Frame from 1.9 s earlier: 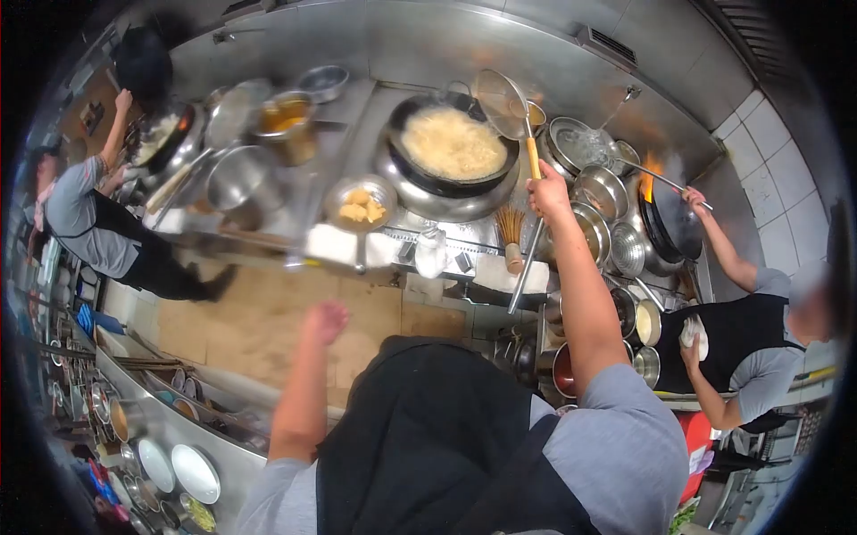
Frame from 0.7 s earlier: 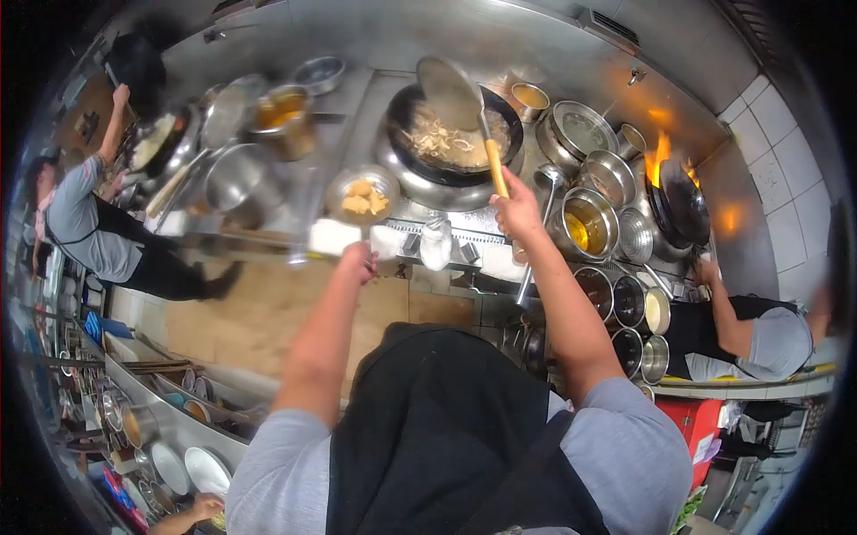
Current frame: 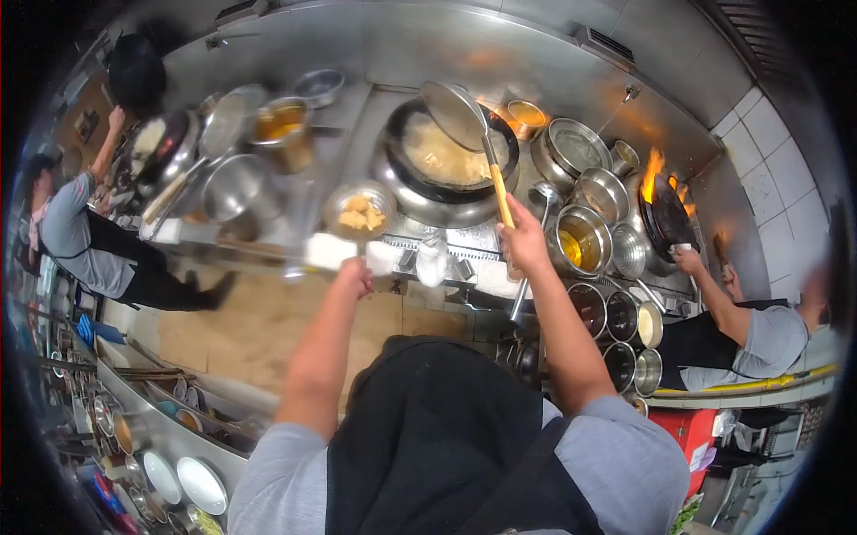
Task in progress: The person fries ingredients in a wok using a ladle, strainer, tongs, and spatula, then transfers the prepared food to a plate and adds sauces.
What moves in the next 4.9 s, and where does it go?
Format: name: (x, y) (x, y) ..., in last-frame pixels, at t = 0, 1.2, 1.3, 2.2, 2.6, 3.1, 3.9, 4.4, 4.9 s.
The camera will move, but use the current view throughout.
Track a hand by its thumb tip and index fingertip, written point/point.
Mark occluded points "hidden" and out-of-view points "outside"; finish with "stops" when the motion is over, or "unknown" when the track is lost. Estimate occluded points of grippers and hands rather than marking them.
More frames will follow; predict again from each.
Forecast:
wire mesh strainer with wooden handle: (477, 136) (467, 169) stops
perforated steel skimmer: (360, 221) (363, 218) (361, 218) (331, 225) (265, 237) (228, 393) outside outside outside
long steel ladle: (541, 221) (550, 230) (544, 217) (373, 187) (332, 235) (286, 399) outside outside outside
golden fried food pieces: (360, 214) (367, 212) (367, 211) (331, 221) (255, 238) (218, 407) outside outside outside
left hand: (361, 260)/(368, 260) (358, 262)/(362, 262) (359, 261)/(363, 262) (356, 282)/(358, 286) (322, 310)/(323, 313) (288, 429)/(294, 428) outside outside outside
right hand: (495, 227)/(505, 195) (523, 273)/(528, 267) (524, 264)/(528, 256) (435, 255)/(420, 221) (420, 300)/(398, 270) (343, 387)/(325, 387) (312, 504)/(317, 513) outside (359, 512)/outside

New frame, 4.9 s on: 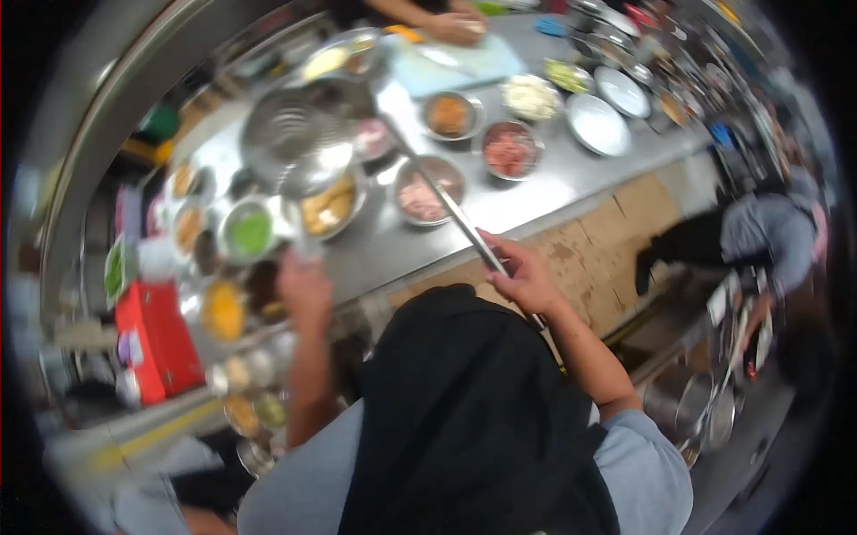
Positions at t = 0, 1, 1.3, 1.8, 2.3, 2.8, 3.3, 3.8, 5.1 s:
wire mesh strainer with wooden handle: outside outside outside outside outside outside outside outside (513, 525)
perforated steel skimmer: (296, 150) (618, 409) (576, 465) (581, 455) stops
long steel ladle: (435, 187) (597, 452) outside outside outside stops
left hand: (318, 259)/(309, 250) (587, 379)/(585, 380) (568, 442)/(564, 438) (568, 440)/(564, 437) (570, 437)/(568, 437) (573, 434)/(569, 435) (586, 427)/(573, 428) (586, 388)/(572, 386) (555, 388)/(548, 384)
right hand: (494, 279)/(483, 233) (507, 449)/(528, 457) (466, 510)/(470, 528) (431, 502)/(427, 518) (485, 514)/outside (499, 532)/outside outside outside (454, 490)/(450, 507)

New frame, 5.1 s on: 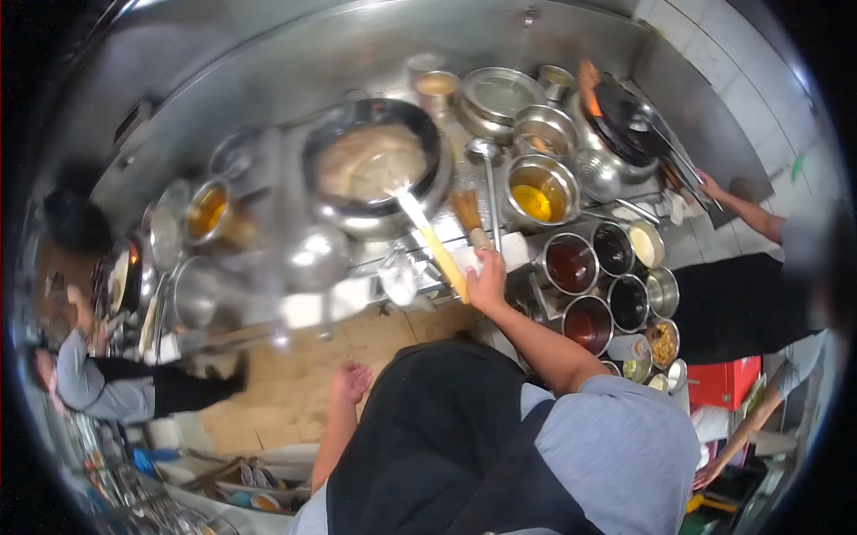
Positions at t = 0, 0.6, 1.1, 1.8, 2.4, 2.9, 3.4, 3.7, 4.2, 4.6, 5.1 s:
long steel ladle: (491, 195) (516, 184) (575, 148) (561, 142) (568, 147) (583, 143) (510, 109) (414, 136) (538, 124) (566, 145) (571, 147)
marinated meat pieces: (538, 143) (538, 143) (538, 143) (537, 138) (548, 133) (552, 118) (442, 97) (362, 128) (364, 137) hidden hidden
left hand: (350, 361)/(357, 364) (359, 373)/(362, 374) (382, 353)/(382, 351) (374, 393)/(379, 398) (378, 389)/(382, 396) (385, 383)/(384, 384) (398, 322)/(394, 323) (383, 334)/(381, 335) (405, 331)/(401, 333) (443, 309)/(437, 312) (439, 309)/(434, 312)
right hand: (471, 274)/(479, 250) (499, 268)/(499, 260) (587, 187)/(584, 177) (568, 135)/(567, 140) (580, 142)/(579, 144) (604, 150)/(600, 154) (538, 105)/(535, 110) (440, 137)/(434, 139) (555, 172)/(548, 143) (581, 174)/(576, 166) (590, 142)/(585, 146)

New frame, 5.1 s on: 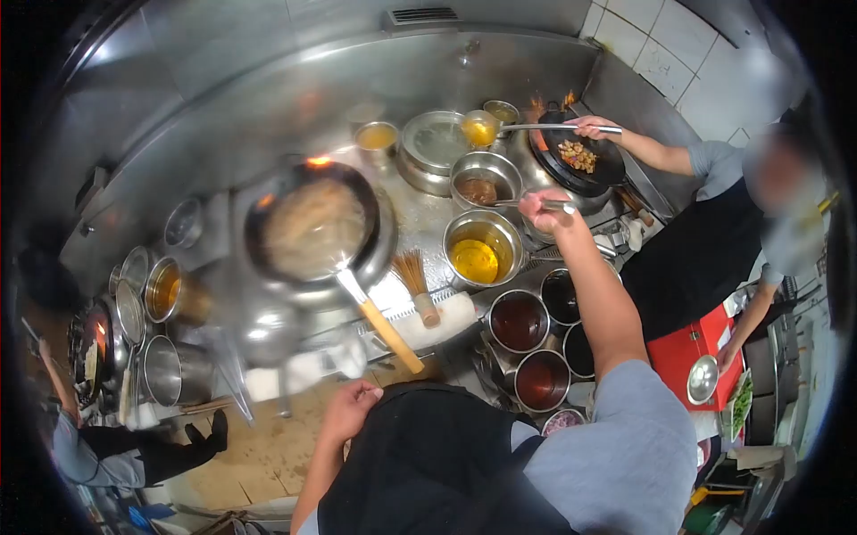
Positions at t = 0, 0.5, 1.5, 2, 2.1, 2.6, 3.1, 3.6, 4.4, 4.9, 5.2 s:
wire mesh strainer with wooden handle: (344, 274) (344, 274) (344, 274) (344, 274) (344, 274) (344, 274) (344, 274) (344, 274) (342, 265) (328, 252) (339, 276)
long steel ladle: (510, 202) (498, 177) (464, 201) (493, 196) (494, 196) (508, 183) (416, 192) (416, 235) (430, 277) stops
left hand: (379, 393)/(377, 395) (357, 387)/(355, 386) (346, 379)/(349, 377) (370, 378)/(372, 377) (368, 380)/(370, 378) (342, 392)/(344, 390) (313, 400)/(312, 397) (305, 408)/(304, 403) (272, 406)/(269, 406) (270, 419)/(269, 419) (272, 420)/(271, 419)
right hand: (530, 193)/(525, 198) (533, 174)/(524, 180) (481, 244)/(476, 214) (499, 200)/(497, 201) (508, 185)/(505, 190) (548, 176)/(542, 176) (444, 187)/(436, 193) (424, 283)/(422, 253) (398, 350)/(382, 316) (382, 336)/(365, 303) (395, 360)/(377, 327)

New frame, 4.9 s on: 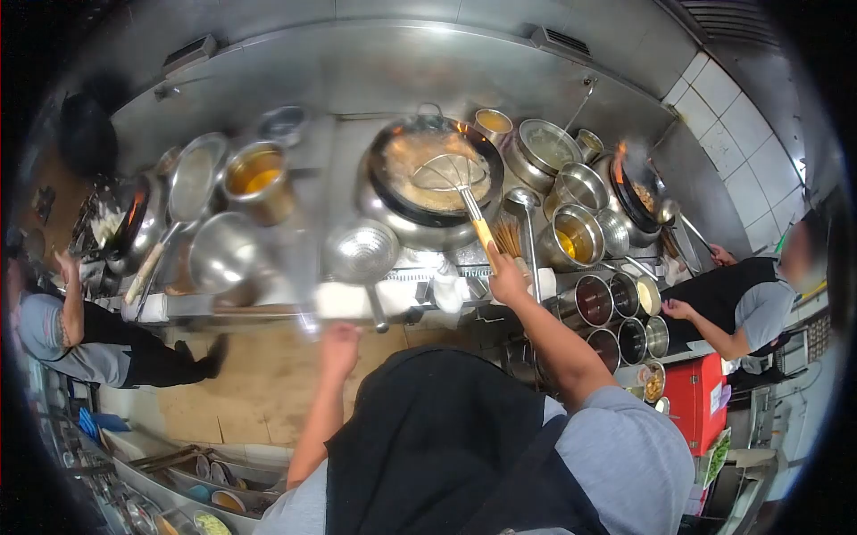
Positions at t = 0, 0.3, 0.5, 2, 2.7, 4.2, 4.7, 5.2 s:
wire mesh strainer with wooden handle: (465, 191) (471, 214) stops
long steel ladle: (530, 243) (530, 243) (530, 243) (525, 250) (561, 158) (565, 163) (595, 179) (544, 223)
left hand: (359, 330)/(354, 332) (356, 334)/(351, 334) (361, 332)/(356, 331) (363, 302)/(343, 294) (496, 295)/(492, 285) (474, 309)/(466, 302) (472, 296)/(466, 289) (436, 297)/(428, 287)
right hand: (495, 277)/(493, 242) (501, 301)/(499, 265) (503, 302)/(501, 268) (530, 301)/(537, 297) (567, 173)/(566, 169) (584, 166)/(584, 167) (639, 198)/(626, 191) (556, 267)/(562, 245)

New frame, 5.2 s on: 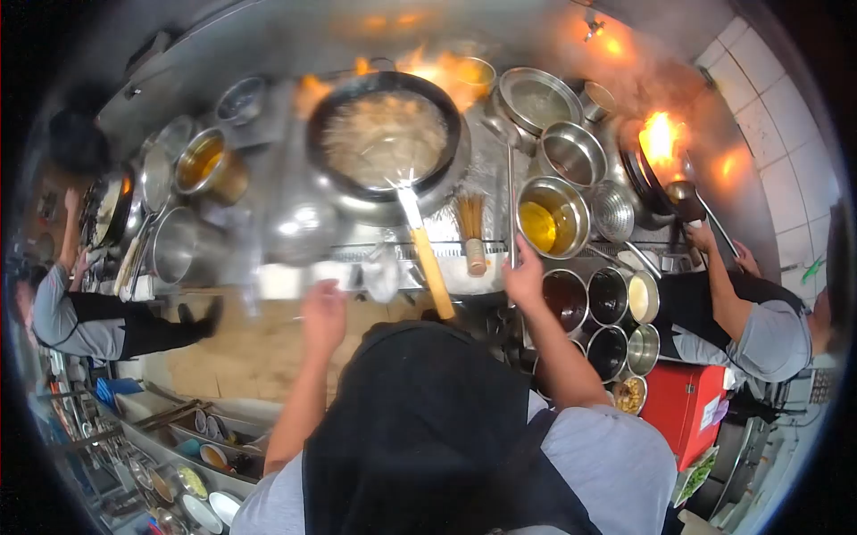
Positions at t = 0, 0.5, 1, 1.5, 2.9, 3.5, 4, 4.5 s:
wire mesh strainer with wooden handle: (406, 191) (403, 192) (393, 189) (398, 187) (397, 130) (386, 128) (410, 156) (453, 101)
perforated steel skimmer: (300, 234) (296, 239) (280, 217) (288, 232) (297, 236) stops
long steel ladle: (512, 198) (482, 221) stops
left hand: (340, 296)/(334, 285) (310, 281)/(314, 285) (285, 281)/(283, 275) (289, 284)/(292, 284) (303, 285)/(307, 285) stops
right hand: (509, 260)/(522, 232) (428, 288)/(436, 253) (436, 292)/(427, 248) (439, 289)/(432, 250) (444, 229)/(445, 191) (439, 259)/(443, 215) (449, 269)/(458, 226) (467, 205)/(480, 171)

